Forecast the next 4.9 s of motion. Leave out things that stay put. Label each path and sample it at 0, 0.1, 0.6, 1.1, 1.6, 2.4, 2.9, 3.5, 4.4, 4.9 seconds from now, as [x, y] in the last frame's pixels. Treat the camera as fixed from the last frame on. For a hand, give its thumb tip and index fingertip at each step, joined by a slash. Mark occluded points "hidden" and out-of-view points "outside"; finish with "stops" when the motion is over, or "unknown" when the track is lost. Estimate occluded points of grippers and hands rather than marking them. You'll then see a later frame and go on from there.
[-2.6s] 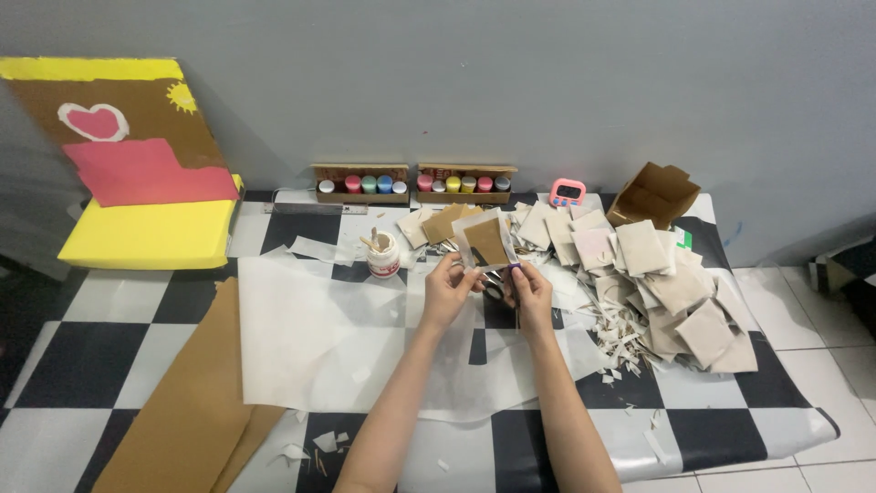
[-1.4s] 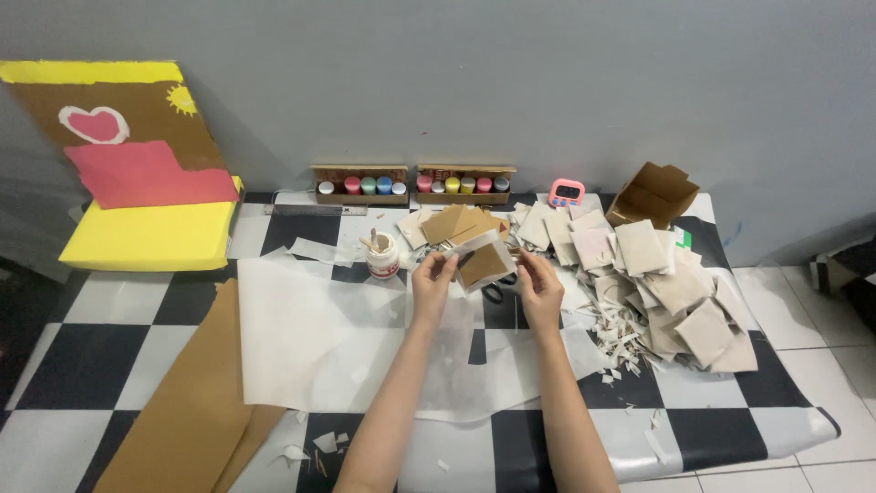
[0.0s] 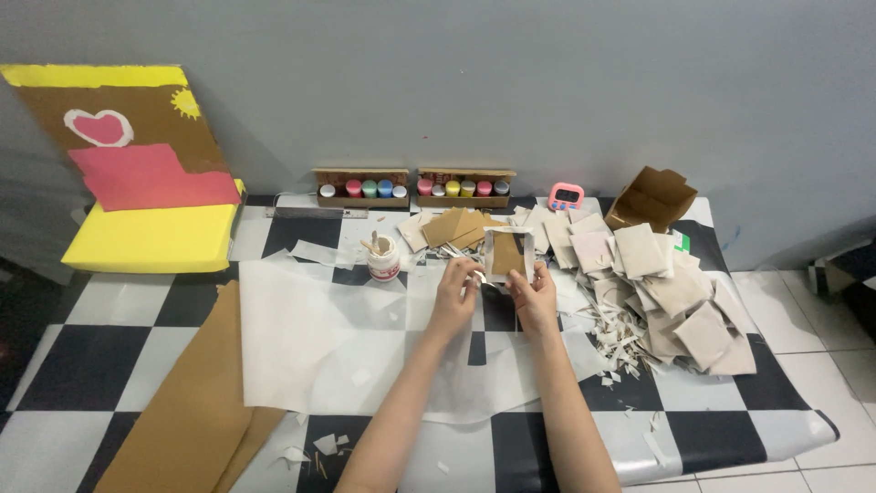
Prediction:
paper-wrapped cardboard square: [509, 255] [504, 255] [490, 251] [488, 253] [490, 254] [491, 251] [484, 254] [468, 246] [466, 244] [482, 252]
purple and silver stapler: hidden hidden hidden hidden hidden hidden hidden [542, 273] [498, 274] [489, 282]
left hand: [475, 278]/[485, 270] [478, 282]/[491, 271] [475, 280]/[482, 269] [479, 277]/[474, 259] [476, 274]/[469, 271] [472, 270]/[465, 274] [468, 275]/[465, 262] [459, 269]/[455, 260] [455, 268]/[448, 256] [471, 276]/[465, 263]
right hand: [510, 272]/[522, 267] [508, 273]/[522, 264] [508, 276]/[526, 254] [503, 282]/[506, 267] [504, 276]/[508, 271] [508, 274]/[515, 278] [511, 272]/[517, 254] [528, 280]/[556, 260] [493, 277]/[490, 267] [484, 280]/[487, 289]

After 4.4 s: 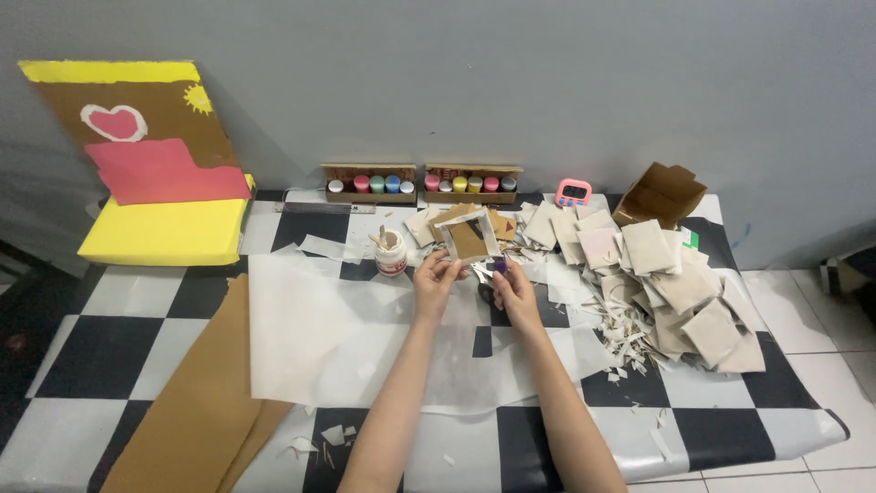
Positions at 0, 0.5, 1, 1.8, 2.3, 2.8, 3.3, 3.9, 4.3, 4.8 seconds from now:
paper-wrapped cardboard square: [469, 240] [485, 248] [489, 253] [484, 246] [477, 244] [456, 253] [471, 269] [484, 290] [481, 298] [468, 286]
purple and silver stapler: [501, 270] [492, 278] [494, 278] [508, 273] [513, 275] [524, 273] [524, 264] stops
left hand: [458, 264]/[451, 251] [474, 271]/[468, 258] [479, 274]/[475, 262] [474, 270]/[469, 259] [467, 268]/[462, 258] [455, 258]/[447, 254] [453, 259]/[446, 261] [460, 265]/[467, 259] [494, 288]/[492, 274] [468, 272]/[463, 261]
right hand: [496, 272]/[493, 262] [487, 276]/[490, 284] [491, 273]/[489, 287] [503, 269]/[501, 271] [496, 277]/[511, 256] [515, 279]/[528, 257] [519, 269]/[518, 261] [505, 271]/[503, 274] [496, 279]/[500, 285] [499, 280]/[501, 272]

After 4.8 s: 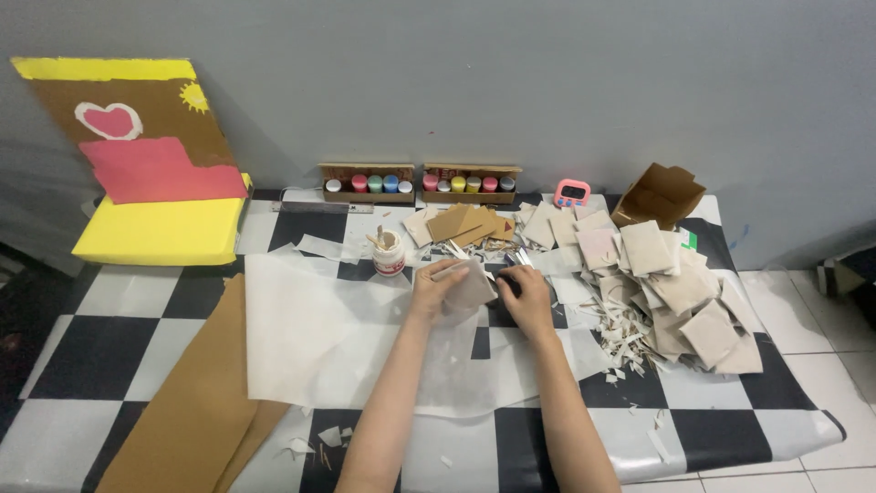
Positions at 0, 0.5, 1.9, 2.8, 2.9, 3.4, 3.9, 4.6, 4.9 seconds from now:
paper-wrapped cardboard square: [468, 286] [450, 279] [450, 275] [451, 273] [451, 274] [454, 275] [470, 260] [441, 249] [438, 248]
black-handled scissors: [491, 278] [492, 290] [480, 289] [481, 286] [484, 284] [503, 263] [529, 255] [489, 275] [484, 278]
left hand: [468, 273]/[463, 262] [454, 264]/[445, 249] [452, 260]/[443, 243] [453, 259]/[443, 245] [452, 259]/[443, 245] [459, 261]/[449, 244] [480, 277]/[475, 266] [460, 265]/[454, 267] [457, 264]/[451, 264]
right hand: [499, 280]/[501, 273] [500, 305]/[497, 280] [472, 304]/[470, 288] [476, 299]/[476, 286] [476, 297]/[477, 284] [482, 288]/[494, 270] [496, 275]/[515, 260] [485, 292]/[486, 278] [481, 299]/[483, 285]

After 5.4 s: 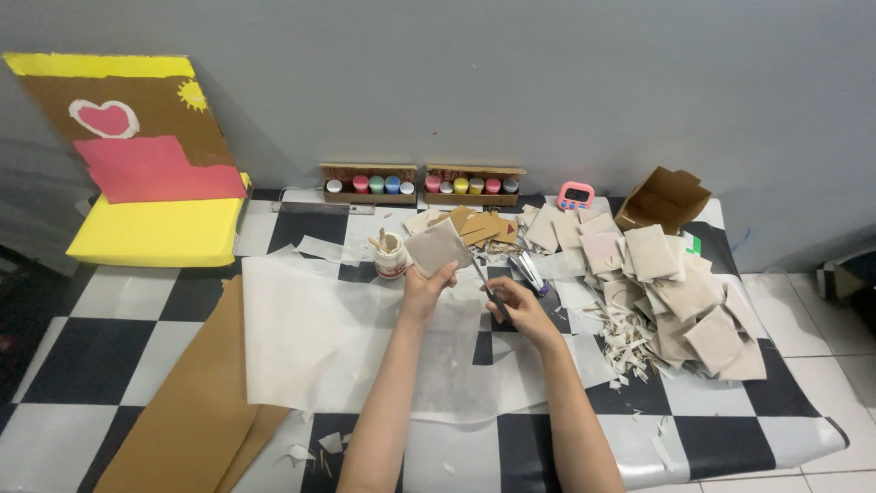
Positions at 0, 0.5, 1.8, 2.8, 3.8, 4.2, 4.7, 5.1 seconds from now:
paper-wrapped cardboard square: [438, 249] [433, 248] [461, 250] [472, 254] [457, 252] [473, 253] [489, 250] [470, 300]
left hand: [457, 264]/[450, 267] [452, 258]/[446, 262] [458, 264]/[476, 250] [484, 274]/[486, 275] [478, 268]/[474, 268] [482, 271]/[485, 274] [458, 261]/[472, 252] [443, 259]/[463, 250]
right hand: [484, 305]/[483, 290] [488, 293]/[494, 275] [483, 291]/[479, 274] [487, 286]/[492, 271] [490, 284]/[493, 272] [489, 282]/[493, 274] [504, 277]/[500, 282] [499, 294]/[498, 302]

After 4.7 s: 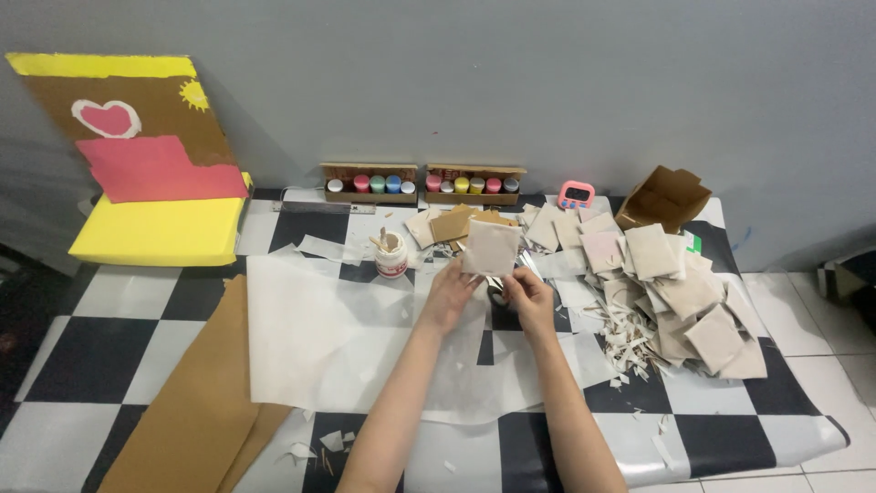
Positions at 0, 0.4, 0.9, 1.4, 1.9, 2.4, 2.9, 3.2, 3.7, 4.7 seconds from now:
paper-wrapped cardboard square: [490, 249] [471, 299] [479, 291] [462, 284] [443, 276] [439, 273] [442, 274] [449, 276] stops
left hand: [459, 261]/[473, 252] [445, 258]/[465, 249] [491, 290]/[480, 282] [467, 269]/[470, 266] [438, 257]/[438, 251] [434, 255]/[431, 251] [440, 258]/[433, 250] [445, 256]/[434, 252] [447, 258]/[441, 254] [450, 259]/[447, 260]
right hand: [505, 277]/[502, 282] [500, 293]/[499, 301] [505, 279]/[503, 281] [511, 277]/[512, 270] [508, 301]/[510, 289] [520, 313]/[514, 290] [492, 299]/[495, 274] [475, 304]/[478, 284] stops

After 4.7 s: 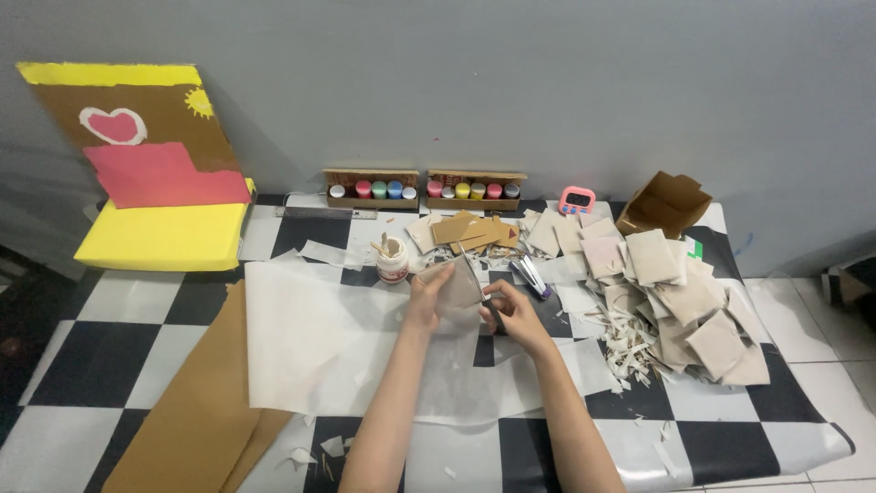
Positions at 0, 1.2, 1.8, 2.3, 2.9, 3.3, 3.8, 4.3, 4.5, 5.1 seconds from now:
paper-wrapped cardboard square: [454, 283] [485, 263] [493, 257] [477, 251] [539, 260] [668, 295] [713, 310] [704, 329] stops
black-handled scissors: [485, 300] [537, 260] [533, 261] [492, 297] stops
left hand: [454, 265]/[451, 266] [483, 285]/[480, 283] [478, 276]/[466, 257] [459, 268]/[452, 256] [482, 280]/[482, 277] [483, 273]/[489, 275] [470, 259]/[483, 276] [443, 300]/[448, 290] [445, 320]/[450, 299] [440, 316]/[438, 293]
right hand: [478, 313]/[479, 296] [509, 281]/[530, 266] [510, 282]/[527, 269] [501, 305]/[504, 294] [546, 277]/[556, 262] [689, 309]/[696, 297] [671, 299]/[676, 294] [478, 308]/[476, 290] [476, 280]/[477, 264] [473, 245]/[470, 228]

